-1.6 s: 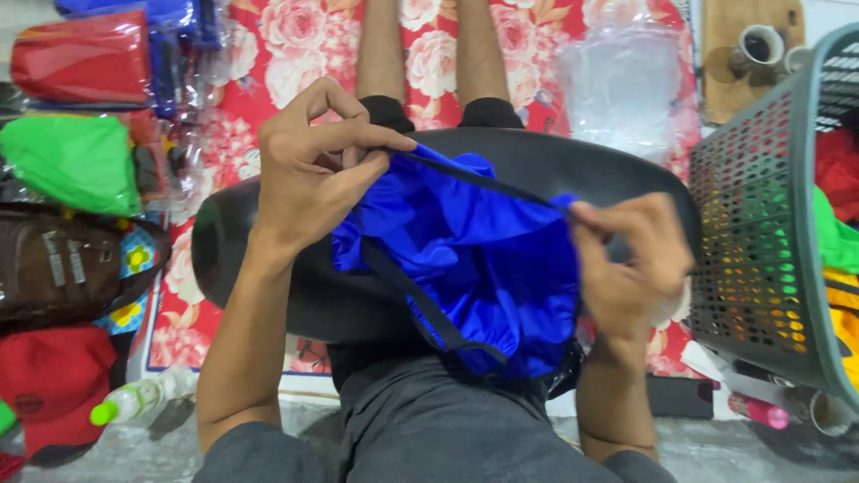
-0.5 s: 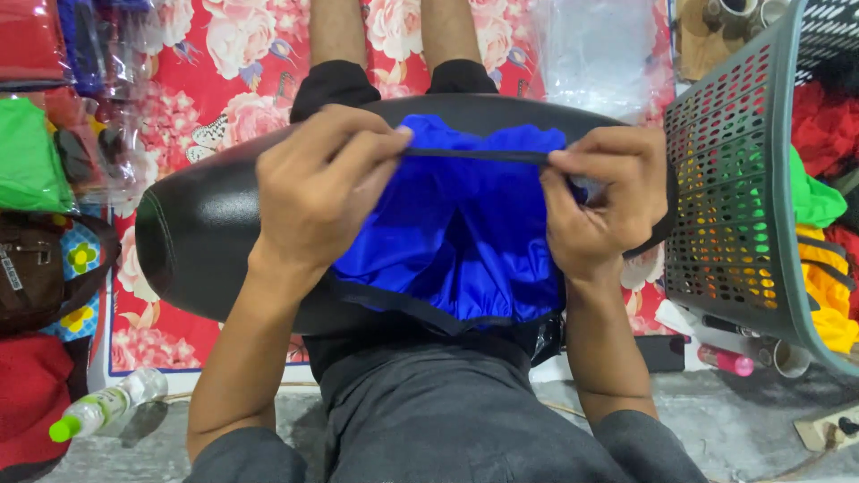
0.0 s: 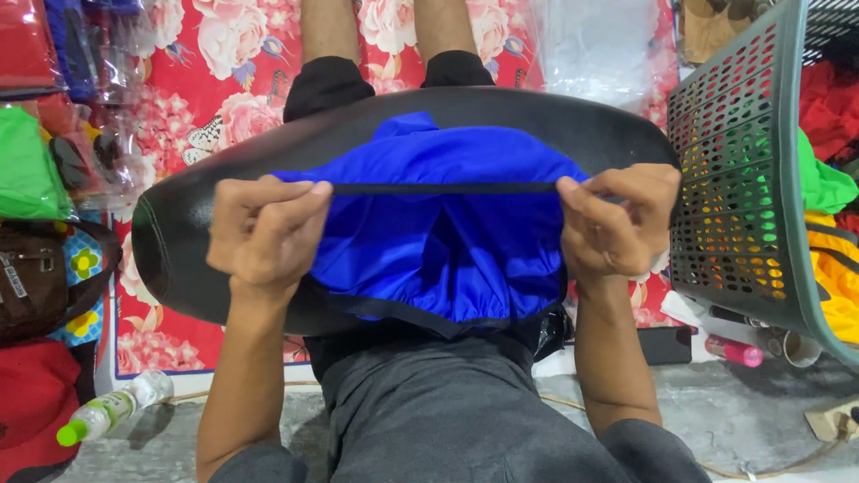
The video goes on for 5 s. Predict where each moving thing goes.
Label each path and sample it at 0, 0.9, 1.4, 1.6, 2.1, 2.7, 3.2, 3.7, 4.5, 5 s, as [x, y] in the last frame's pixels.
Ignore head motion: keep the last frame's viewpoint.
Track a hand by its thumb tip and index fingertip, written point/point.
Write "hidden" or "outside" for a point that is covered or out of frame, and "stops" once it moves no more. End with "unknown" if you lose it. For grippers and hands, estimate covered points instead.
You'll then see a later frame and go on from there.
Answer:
blue fabric seat cover with black elastic edge: [440, 221] [433, 238] [436, 234] [422, 221] [440, 230] [455, 223] [444, 226] [425, 232] [423, 236] [427, 229]
left hand: [319, 166]/[329, 191] [339, 180]/[342, 181] [358, 189]/[369, 175] [264, 172]/[271, 188] [395, 207]/[408, 186] [342, 196]/[343, 187] [342, 224]/[353, 248] [357, 265]/[345, 237] [317, 192]/[321, 221] [254, 197]/[275, 208]
right hand: [565, 171]/[557, 186] [558, 168]/[549, 161] [531, 177]/[534, 163] [529, 198]/[529, 175] [510, 196]/[527, 185] [538, 210]/[550, 196] [557, 221]/[549, 226] [562, 219]/[574, 230] [561, 190]/[565, 229] [542, 230]/[560, 235]

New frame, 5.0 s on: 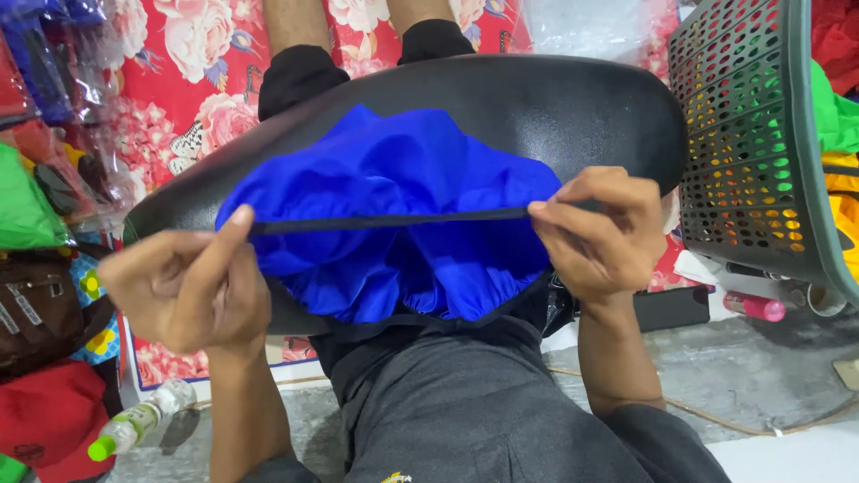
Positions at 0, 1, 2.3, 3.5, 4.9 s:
blue fabric seat cover with black elastic edge: [400, 217] [418, 210] [411, 222] [397, 187] [397, 207]
left hand: [224, 209]/[240, 218] [333, 216]/[332, 221] [341, 209]/[345, 223] [347, 196]/[349, 186] [317, 195]/[318, 235]
right hand: [524, 202]/[540, 205] [539, 201]/[543, 195] [531, 180]/[530, 205] [526, 193]/[531, 188] [526, 180]/[516, 204]

